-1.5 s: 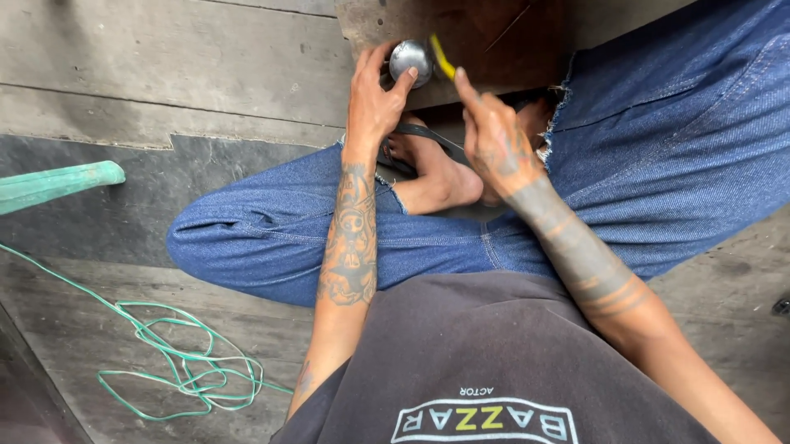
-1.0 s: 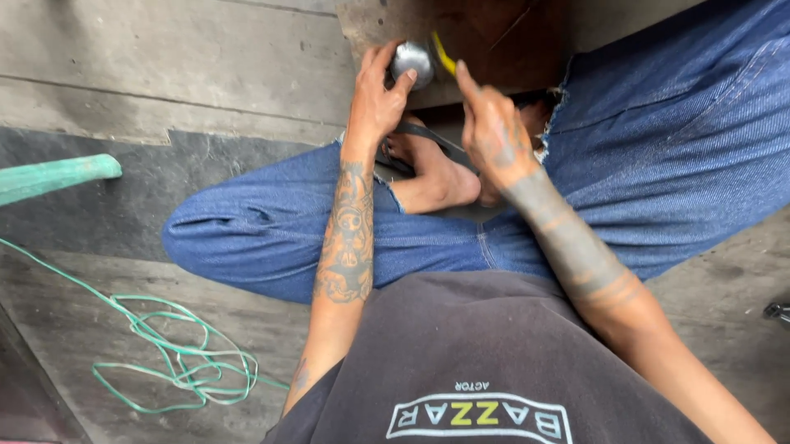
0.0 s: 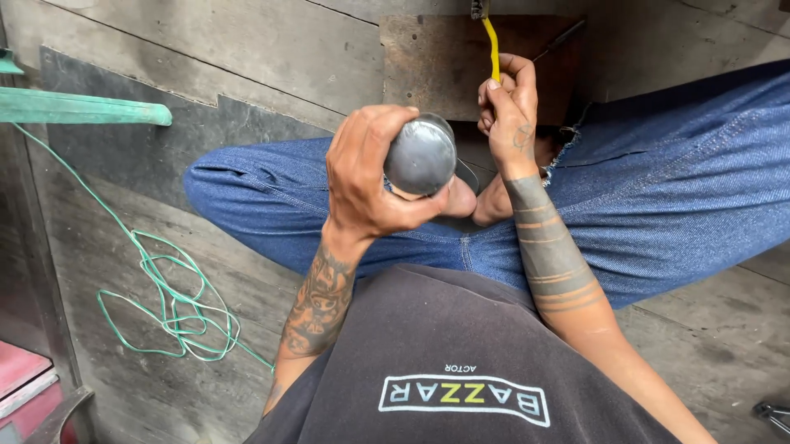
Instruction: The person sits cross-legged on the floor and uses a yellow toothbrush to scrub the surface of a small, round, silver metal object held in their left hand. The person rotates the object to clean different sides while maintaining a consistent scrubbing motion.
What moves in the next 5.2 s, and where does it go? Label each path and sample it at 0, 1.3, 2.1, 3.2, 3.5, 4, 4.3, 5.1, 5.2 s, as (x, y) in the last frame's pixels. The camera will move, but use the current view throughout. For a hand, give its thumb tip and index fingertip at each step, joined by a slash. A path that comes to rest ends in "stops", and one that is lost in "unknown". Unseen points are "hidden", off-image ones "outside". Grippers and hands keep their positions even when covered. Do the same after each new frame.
round silver metal object: (420, 157) (430, 79) stops
yellow-handled brush: (494, 52) (488, 75) (463, 106) (454, 84) (454, 84) (451, 82) (451, 79) (446, 65) (448, 77)
left hand: (450, 175)/(413, 116) (426, 103)/(431, 52) (423, 80)/(419, 62) (431, 81)/(434, 60) stops
right hand: (492, 83)/(493, 64) (494, 101)/(491, 89) (464, 118)/(467, 81) (465, 107)/(454, 79) (466, 109)/(454, 82) (464, 107)/(452, 82) (466, 106)/(450, 78) (460, 91)/(445, 63) (464, 106)/(448, 78)

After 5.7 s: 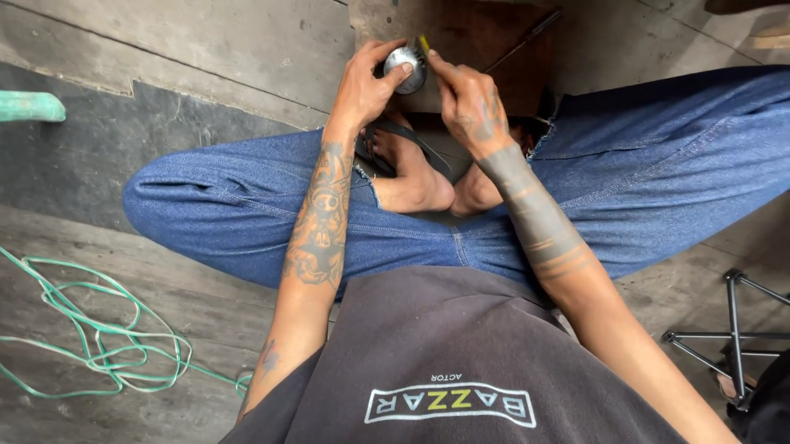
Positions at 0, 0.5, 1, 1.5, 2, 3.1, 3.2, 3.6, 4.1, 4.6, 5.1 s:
yellow-handled brush: (428, 53) (436, 71) (429, 58) (429, 60) (434, 74) (429, 50) (432, 60) (480, 52) (470, 69) (432, 65) (431, 54)
right hand: (442, 81)/(429, 53) (452, 101)/(438, 73) (446, 90)/(431, 60) (442, 91)/(431, 62) (448, 105)/(435, 77) (445, 78)/(430, 49) (448, 94)/(433, 61) (482, 64)/(479, 33) (472, 81)/(474, 46) (448, 97)/(434, 65) (452, 93)/(432, 54)

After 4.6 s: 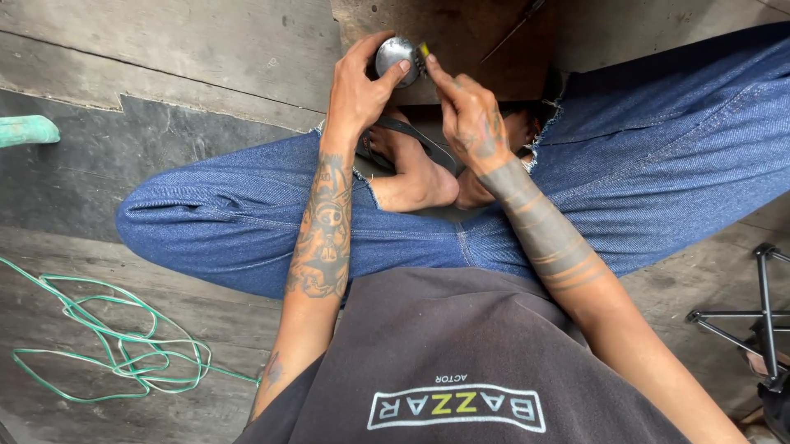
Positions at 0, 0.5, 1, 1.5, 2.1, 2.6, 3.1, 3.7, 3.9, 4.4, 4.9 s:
yellow-handled brush: (427, 57) (425, 44) (415, 42) (423, 50) (420, 47) (413, 31) (434, 55) (437, 50) (426, 45) (427, 51) (422, 40)
right hand: (446, 90)/(428, 57) (450, 85)/(426, 45) (442, 80)/(415, 42) (451, 89)/(423, 53) (452, 90)/(421, 49) (443, 70)/(415, 32) (463, 94)/(437, 58) (457, 81)/(438, 49) (450, 82)/(427, 47) (453, 89)/(427, 54) (448, 79)/(423, 43)

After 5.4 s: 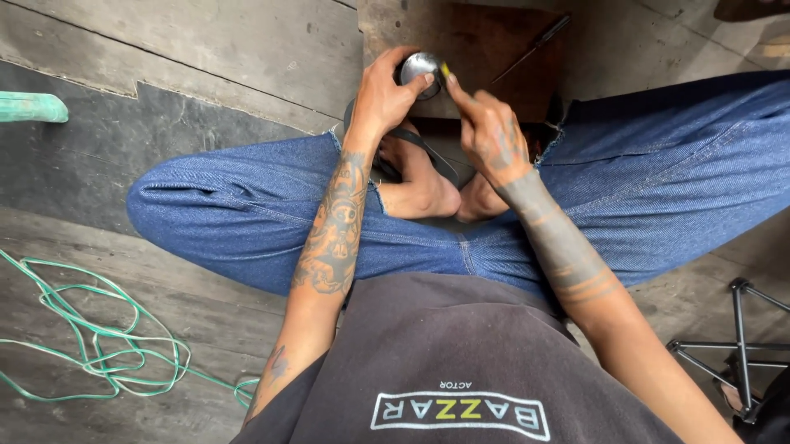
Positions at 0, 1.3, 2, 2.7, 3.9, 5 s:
yellow-handled brush: (447, 74) (446, 76) (447, 71) (438, 57) (445, 72) (447, 69)
right hand: (470, 114)/(448, 78) (471, 117)/(448, 82) (471, 112)/(447, 75) (464, 101)/(440, 62) (468, 112)/(447, 76) (465, 111)/(448, 73)

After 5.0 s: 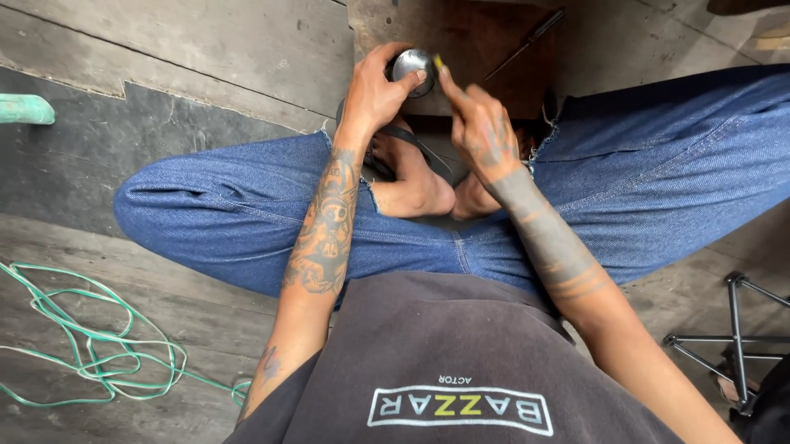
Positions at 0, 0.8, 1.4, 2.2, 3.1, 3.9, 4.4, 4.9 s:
yellow-handled brush: (439, 65) (439, 62) (444, 67) (442, 79) (441, 81) (442, 56) (442, 62) (491, 64)
right hand: (459, 108)/(441, 70) (459, 107)/(441, 65) (462, 109)/(446, 71) (458, 121)/(445, 83) (459, 122)/(445, 86) (459, 98)/(443, 58) (460, 105)/(443, 64) (491, 75)/(496, 37)

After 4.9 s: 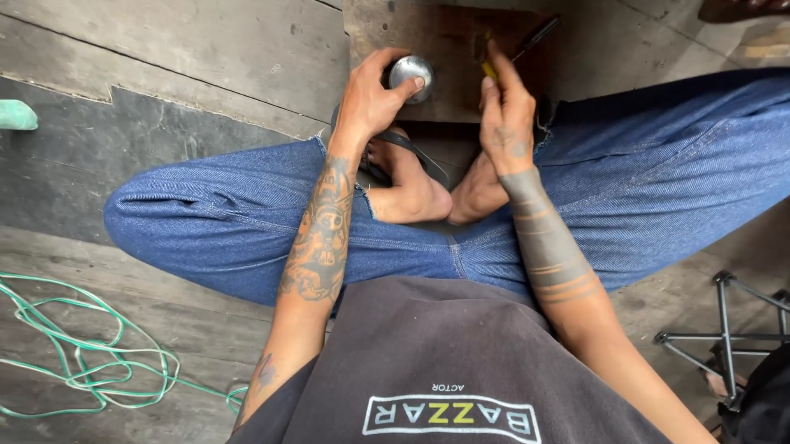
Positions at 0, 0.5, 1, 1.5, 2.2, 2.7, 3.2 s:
round silver metal object: (410, 79) (409, 82) (441, 101) (473, 230) (436, 96) (404, 82) (403, 86)
yellow-handled brush: (489, 70) (505, 51) (506, 52) (504, 61) (504, 63) (474, 85) (458, 104)
left hand: (418, 81)/(411, 55) (433, 108)/(405, 52) (454, 122)/(448, 66) (516, 243)/(476, 185) (457, 115)/(430, 79) (431, 106)/(397, 59) (409, 80)/(406, 59)
right hand: (490, 81)/(495, 43) (510, 67)/(511, 50) (517, 59)/(509, 56) (518, 57)/(511, 69) (514, 67)/(506, 73) (477, 100)/(470, 86) (459, 114)/(451, 74)

